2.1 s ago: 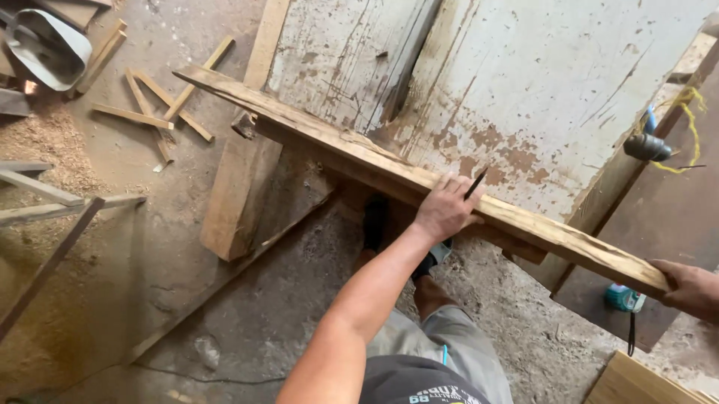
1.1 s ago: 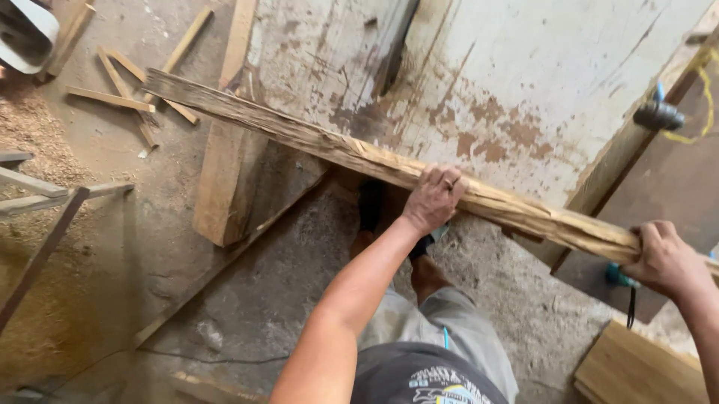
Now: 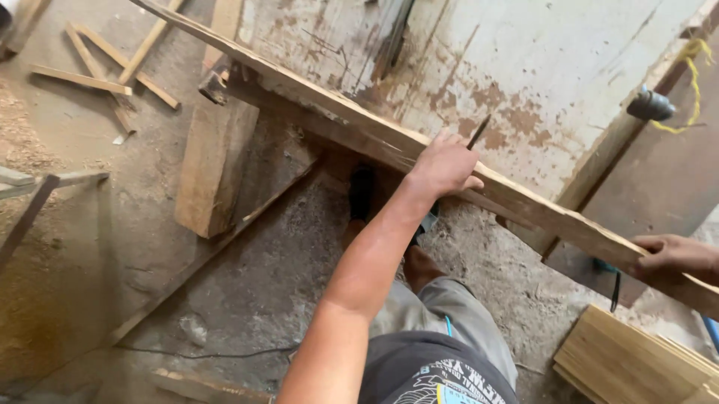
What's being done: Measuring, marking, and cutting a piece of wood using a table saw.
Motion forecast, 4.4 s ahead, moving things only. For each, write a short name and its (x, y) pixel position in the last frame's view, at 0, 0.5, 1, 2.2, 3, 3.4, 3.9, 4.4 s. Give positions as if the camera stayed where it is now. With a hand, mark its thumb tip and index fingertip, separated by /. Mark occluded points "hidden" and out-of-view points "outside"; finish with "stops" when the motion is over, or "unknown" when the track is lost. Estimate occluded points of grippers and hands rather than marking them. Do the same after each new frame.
long rough wooden board: (472, 176) (473, 165) (466, 144) (457, 148) (450, 127) (464, 118) (494, 187) (437, 176)
short weathered wood offcut: hidden hidden hidden hidden hidden hidden outside (273, 23)
black pencil with yellow end: (477, 134) (459, 133) (442, 133) (434, 135) (447, 125) (452, 111) (350, 48) outside
left hand: (481, 194)/(467, 174) (466, 181)/(472, 146) (457, 166)/(466, 126) (448, 170)/(458, 130) (450, 132)/(462, 111) (456, 115)/(470, 95) (335, 165)/(340, 140) (270, 49)/outside
right hand: (626, 272)/(618, 260) (611, 249)/(629, 216) (629, 236)/(643, 200) (570, 233)/(594, 188) (464, 157)/(481, 125) (474, 143)/(490, 112) (405, 193)/(420, 148) (423, 194)/(426, 152)

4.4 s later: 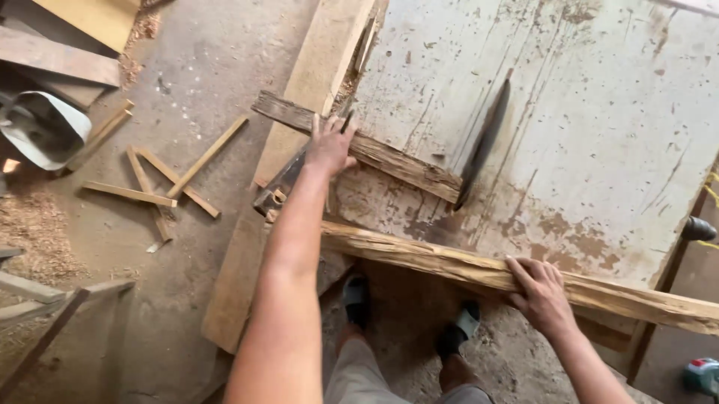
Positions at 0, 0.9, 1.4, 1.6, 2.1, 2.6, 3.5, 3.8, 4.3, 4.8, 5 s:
long rough wooden board: (517, 277) (513, 279) (524, 278) (540, 270) (537, 260) (494, 267) stops
short weathered wood offcut: (357, 146) (125, 167) (264, 37) stops
black pencil with yellow end: (346, 122) hidden hidden (329, 196) (335, 203) (448, 299) (476, 400) (387, 372) (231, 219) (231, 215) (225, 211)
teal tape measure: (702, 375) (702, 375) (702, 375) (702, 375) (702, 375) (702, 375) outside (454, 396) (533, 320) (549, 304) (545, 303)
left hand: (355, 166)/(355, 120) (123, 200)/(111, 197) (326, 241)/(345, 219) (333, 244)/(350, 215) (356, 238)/(361, 214) (484, 323)/(489, 302) (514, 400)/(509, 383) (427, 372)/(421, 361) (255, 206)/(244, 209) (255, 200)/(240, 201) (243, 196)/(236, 194)
right hand: (508, 295)/(509, 256) (494, 324)/(529, 296) (637, 374)/(663, 375) (654, 351)/outside (669, 303)/(683, 266) (670, 370)/(706, 367) outside/(527, 373) outside/(424, 356) (518, 322)/(521, 307) (531, 298)/(541, 295) (521, 297)/(532, 294)

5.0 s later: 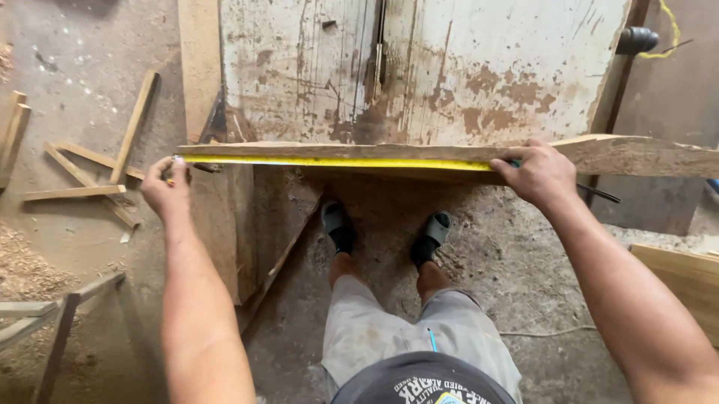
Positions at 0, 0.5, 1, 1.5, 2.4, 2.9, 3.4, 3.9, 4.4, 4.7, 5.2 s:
long rough wooden board: (472, 155) (472, 155) (472, 155) (472, 155) (472, 155) (472, 155) (472, 155) (462, 150) (427, 129) (423, 113) (430, 101)
black pencil with yellow end: (169, 180) (161, 181) (432, 166) (433, 168) (421, 153) (426, 188) (431, 224) (331, 133) (294, 110) (305, 95) (311, 80)
teal tape measure: (516, 164) (513, 163) (516, 161) (516, 159) (505, 153) (589, 249) (628, 216) (662, 208) stops
left hand: (180, 158)/(173, 158) (148, 149)/(163, 154) (445, 161)/(438, 156) (446, 161)/(437, 155) (436, 144)/(428, 152) (433, 280)/(429, 261) (449, 211)/(446, 210) (330, 139)/(345, 119) (304, 124)/(310, 98) (305, 112)/(320, 79) (310, 98)/(328, 70)
right hand: (493, 167)/(504, 161) (493, 164)/(502, 160) (495, 159)/(502, 156) (495, 160)/(505, 152) (487, 152)/(494, 150) (567, 249)/(570, 246) (588, 220)/(633, 197) (479, 167)/(497, 124) (462, 142)/(455, 106) (459, 129)/(450, 90) (460, 117)/(455, 82)

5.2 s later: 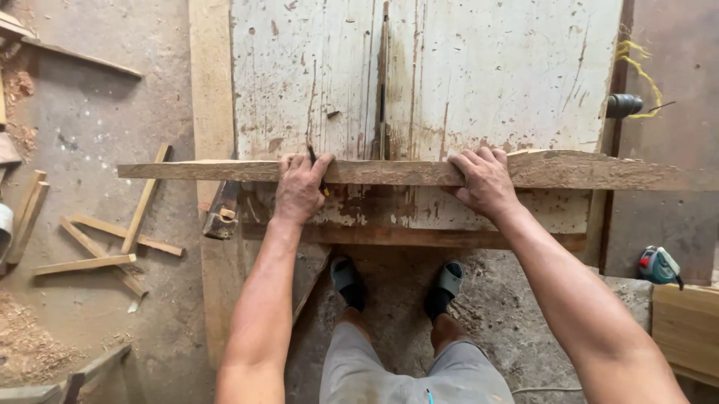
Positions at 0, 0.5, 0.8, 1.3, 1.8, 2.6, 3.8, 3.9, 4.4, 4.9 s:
long rough wooden board: (427, 173) (429, 166) (567, 160) (508, 221) (511, 236) (511, 236) (598, 124) (594, 91) (547, 201) (547, 201)
tapered wood piece: hidden hidden (242, 162) (220, 305) (222, 275) (263, 299) (325, 251) (333, 257) (404, 333) (411, 319)
black pencil with yellow end: (315, 164) (316, 151) (296, 135) (253, 332) hidden hidden (341, 379) (349, 381) outside outside
left hand: (314, 179)/(330, 154) (313, 165)/(332, 143) (299, 146)/(309, 121) (277, 317)/(278, 310) (263, 342)/(261, 310) (266, 384)/(308, 321) (372, 348)/(326, 358) (384, 351)/(334, 357) outside outside/(406, 385)
right hand: (457, 189)/(450, 159) (460, 176)/(451, 150) (466, 154)/(458, 132) (400, 259)/(410, 209) (316, 387)/(312, 329) (439, 340)/(436, 311) (611, 131)/(567, 113) (607, 85)/(568, 71) (566, 200)/(595, 146) (395, 346)/(399, 337)

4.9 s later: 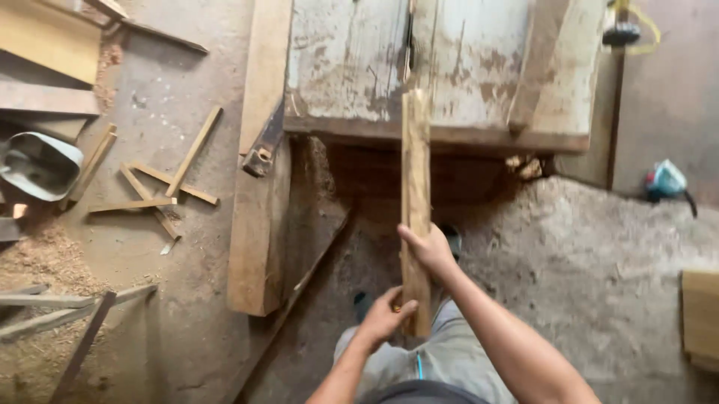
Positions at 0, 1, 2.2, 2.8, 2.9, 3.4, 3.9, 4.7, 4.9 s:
tapered wood piece: (417, 211) (396, 170) (397, 160) (399, 155) (397, 154) (393, 145) (399, 141) (403, 100) (407, 94)
black pencil with yellow end: (397, 307) (376, 270) (372, 266) (375, 257) (373, 254) (372, 247) (375, 241) (382, 206) (384, 199)
left hand: (416, 296)/(411, 283) (389, 261)/(377, 239) (387, 258)/(375, 237) (389, 250)/(378, 229) (390, 247)/(378, 226) (387, 239)/(376, 219) (390, 233)/(378, 213) (397, 196)/(385, 180) (399, 190)/(387, 173)
right hand: (401, 229)/(405, 233) (392, 292)/(402, 248) (391, 290)/(398, 244) (396, 280)/(399, 237) (395, 276)/(397, 234) (395, 269)/(395, 225) (394, 265)/(398, 219) (405, 226)/(404, 181) (405, 220)/(407, 173)

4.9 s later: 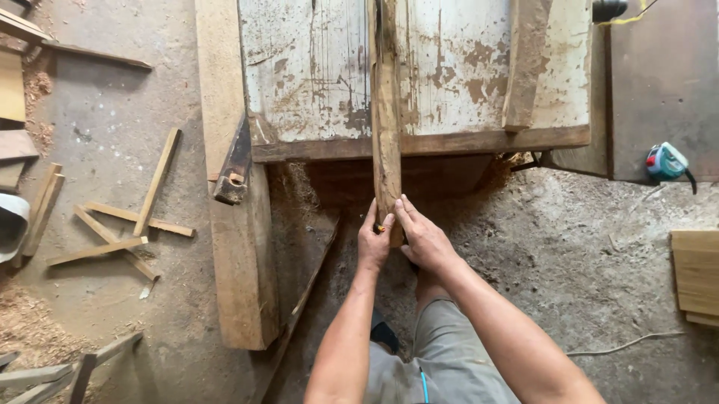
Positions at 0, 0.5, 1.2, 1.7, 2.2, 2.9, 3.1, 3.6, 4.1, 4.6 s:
tapered wood piece: (385, 112) (385, 90) (388, 65) (392, 42) (385, 32) (391, 12) (390, 10) (385, 3) outside outside
black pencil with yellow end: (379, 228) (376, 205) (370, 181) (367, 150) (361, 136) (363, 109) (362, 105) (357, 94) (356, 82) (270, 2)
left hand: (393, 217)/(377, 198) (392, 193)/(376, 176) (400, 186)/(380, 155) (381, 163)/(383, 137) (371, 149)/(378, 119) (377, 118)/(381, 100) (374, 115)/(380, 99) (364, 106)/(376, 86) (360, 100)/(374, 75) outside
right hand: (405, 249)/(400, 200) (403, 227)/(397, 177) (410, 179)/(402, 135) (407, 159)/(403, 110) (406, 132)/(398, 110) (411, 109)/(401, 83) (408, 105)/(401, 77) (414, 88)/(400, 63) (413, 79)/(399, 51) outside

